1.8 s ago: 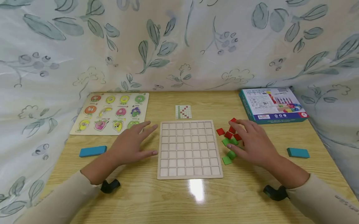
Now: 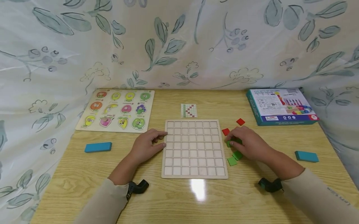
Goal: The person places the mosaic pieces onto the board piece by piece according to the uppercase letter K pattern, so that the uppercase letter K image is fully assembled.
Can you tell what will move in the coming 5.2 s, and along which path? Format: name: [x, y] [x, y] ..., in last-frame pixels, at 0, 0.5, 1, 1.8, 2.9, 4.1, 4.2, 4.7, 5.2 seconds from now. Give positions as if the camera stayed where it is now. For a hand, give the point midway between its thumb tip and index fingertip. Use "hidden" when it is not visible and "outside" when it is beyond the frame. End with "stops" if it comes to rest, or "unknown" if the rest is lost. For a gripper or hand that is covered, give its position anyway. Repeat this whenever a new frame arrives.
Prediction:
green square mosaic tile: [229, 144] [229, 134] [210, 130] [189, 124] [178, 125] stops
right hand: [230, 143] [231, 131] [211, 127] [189, 122] [176, 121] [176, 123] [177, 123] [181, 126] [190, 134]

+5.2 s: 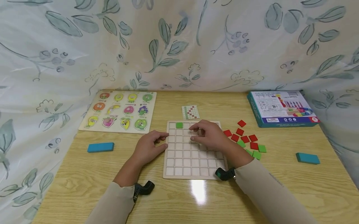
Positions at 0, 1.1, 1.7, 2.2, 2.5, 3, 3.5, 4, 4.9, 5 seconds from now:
green square mosaic tile: [233, 162] [233, 162] [233, 162] [233, 162] [233, 162] [233, 161] [226, 152] [210, 145] [187, 135] [185, 134]
right hand: [192, 135] [225, 158] [232, 163] [233, 165] [233, 163] [235, 160] [228, 151] [210, 143] [187, 132] [185, 131]

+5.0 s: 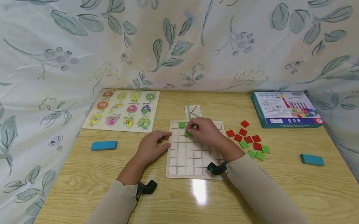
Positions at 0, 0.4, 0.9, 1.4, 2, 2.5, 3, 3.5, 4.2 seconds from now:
right hand: [188, 131] [183, 128] [181, 129] [182, 132] [185, 134] [201, 143] [217, 150] [236, 152] [242, 157]

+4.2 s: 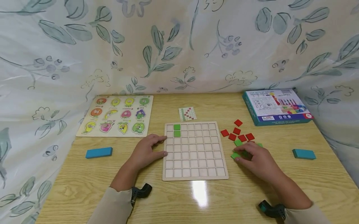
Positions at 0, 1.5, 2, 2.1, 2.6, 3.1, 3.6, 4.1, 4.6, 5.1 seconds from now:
green square mosaic tile: [236, 156] [231, 155] [229, 150] [228, 149] [217, 145] [205, 142] [194, 140] [184, 140] [178, 139] [177, 140]
right hand: [237, 156] [234, 154] [233, 149] [232, 147] [220, 143] [208, 141] [196, 138] [186, 137] [180, 138] [178, 139]

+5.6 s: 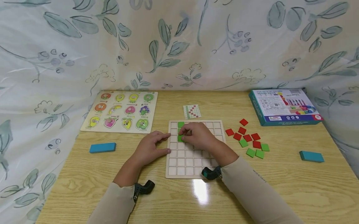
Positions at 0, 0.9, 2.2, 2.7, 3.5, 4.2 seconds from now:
right hand: [181, 137] [181, 139] [191, 143] [202, 146] [227, 151] [243, 152]

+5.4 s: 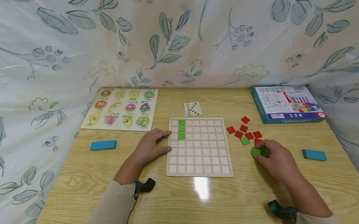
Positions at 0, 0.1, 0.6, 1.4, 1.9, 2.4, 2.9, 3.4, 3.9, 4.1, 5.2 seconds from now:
green square mosaic tile: [255, 151] [255, 151] [249, 150] [225, 145] [211, 141] [196, 143] [183, 143] stops
right hand: [257, 154] [257, 153] [254, 147] [229, 143] [214, 140] [197, 141] [184, 142] [182, 142] stops

